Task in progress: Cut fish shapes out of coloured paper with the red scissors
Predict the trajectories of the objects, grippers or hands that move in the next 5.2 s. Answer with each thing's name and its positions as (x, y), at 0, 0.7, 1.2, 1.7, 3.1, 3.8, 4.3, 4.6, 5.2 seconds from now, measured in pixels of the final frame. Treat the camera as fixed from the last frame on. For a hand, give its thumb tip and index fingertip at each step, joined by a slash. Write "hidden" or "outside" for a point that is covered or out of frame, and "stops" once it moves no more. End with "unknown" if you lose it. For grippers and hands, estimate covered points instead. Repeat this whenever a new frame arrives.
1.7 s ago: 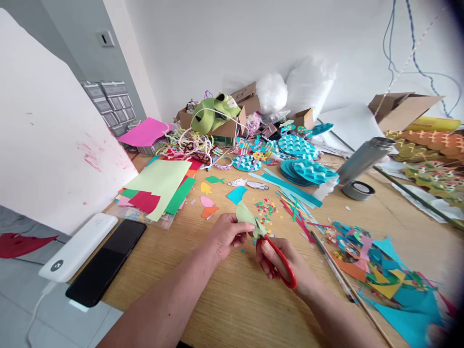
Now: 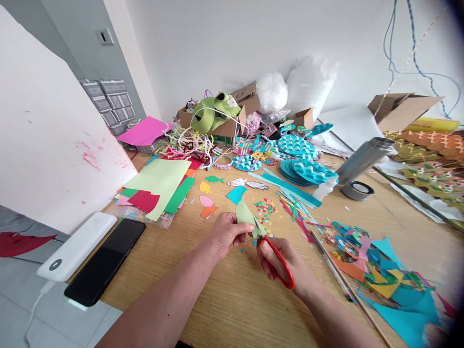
left hand: (256, 227)/(249, 232) (256, 225)/(250, 229) (255, 226)/(250, 231) (254, 224)/(249, 228) (254, 223)/(247, 229) (254, 225)/(249, 229) (255, 224)/(249, 229) (252, 213)/(244, 216) (252, 216)/(242, 219)

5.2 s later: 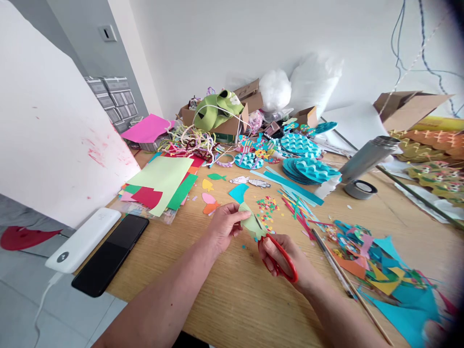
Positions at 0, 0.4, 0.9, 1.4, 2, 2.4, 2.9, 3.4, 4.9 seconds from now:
small light green paper piece: (251, 221) (250, 221) (256, 221) (257, 223) (259, 222) (260, 221) (259, 221) (259, 222) (256, 226)
left hand: (254, 212)/(244, 216) (253, 212)/(242, 215) (257, 218)/(248, 210) (258, 216)/(253, 218) (258, 217)/(254, 222) stops
right hand: (260, 238)/(262, 261) (260, 238)/(260, 260) (269, 228)/(263, 253) (264, 233)/(260, 255) (266, 235)/(260, 258) (266, 235)/(261, 260) (265, 233)/(262, 257) (264, 236)/(264, 260) (268, 243)/(271, 265)

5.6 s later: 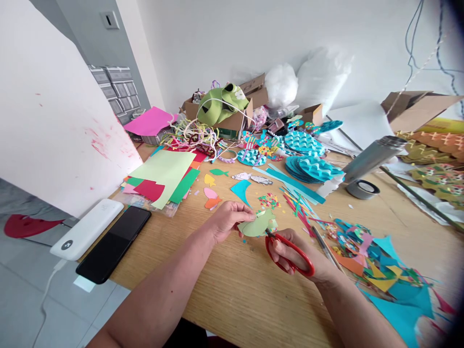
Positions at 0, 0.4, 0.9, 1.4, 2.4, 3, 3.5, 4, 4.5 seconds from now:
red scissors: (285, 250) (280, 247) (278, 246) stops
right hand: (272, 244)/(276, 263) (267, 234)/(267, 257) (266, 231)/(266, 256) (265, 228)/(264, 252) (264, 229)/(264, 254) stops

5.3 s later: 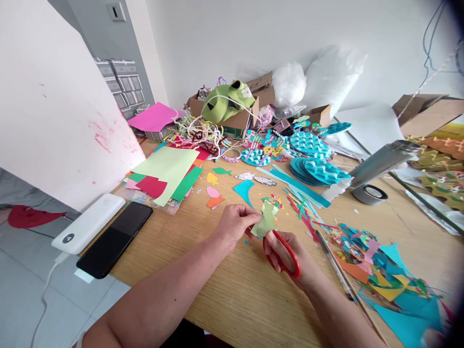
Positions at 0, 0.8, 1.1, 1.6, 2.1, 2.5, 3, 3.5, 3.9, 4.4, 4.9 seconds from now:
red scissors: (279, 249) (280, 249) (281, 250) (283, 249) (283, 247) (284, 245) (289, 237) (289, 237) (280, 244) stops
small light green paper piece: (265, 222) (265, 221) (266, 220) (268, 217) (263, 215) (256, 209) (262, 224) (263, 224) (254, 213) stops
left hand: (264, 216)/(259, 222) (264, 216)/(259, 221) (263, 215)/(258, 219) (268, 222)/(263, 223) (261, 214)/(256, 214) (254, 208)/(251, 207) (266, 225)/(261, 223) (271, 226)/(267, 228) (262, 213)/(260, 215) (265, 214)/(262, 216) (266, 216)/(262, 217)
right hand: (266, 232)/(266, 255) (264, 232)/(268, 256) (263, 234)/(268, 257) (261, 235)/(272, 255) (263, 232)/(271, 252) (267, 229)/(272, 250) (269, 225)/(273, 242) (270, 228)/(271, 242) (266, 228)/(266, 250) (262, 232)/(264, 254) (263, 231)/(267, 252)

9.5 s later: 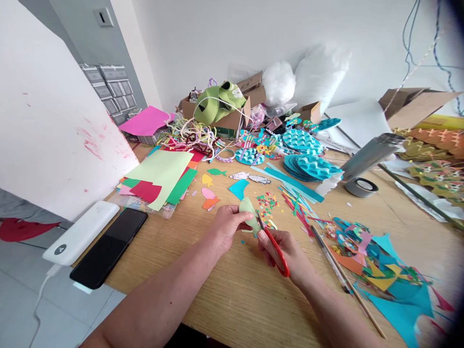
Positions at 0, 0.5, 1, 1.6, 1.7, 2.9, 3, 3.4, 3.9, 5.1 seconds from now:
right hand: (255, 230)/(265, 253) (254, 231)/(265, 252) (255, 233)/(265, 256) (252, 239)/(266, 258) stops

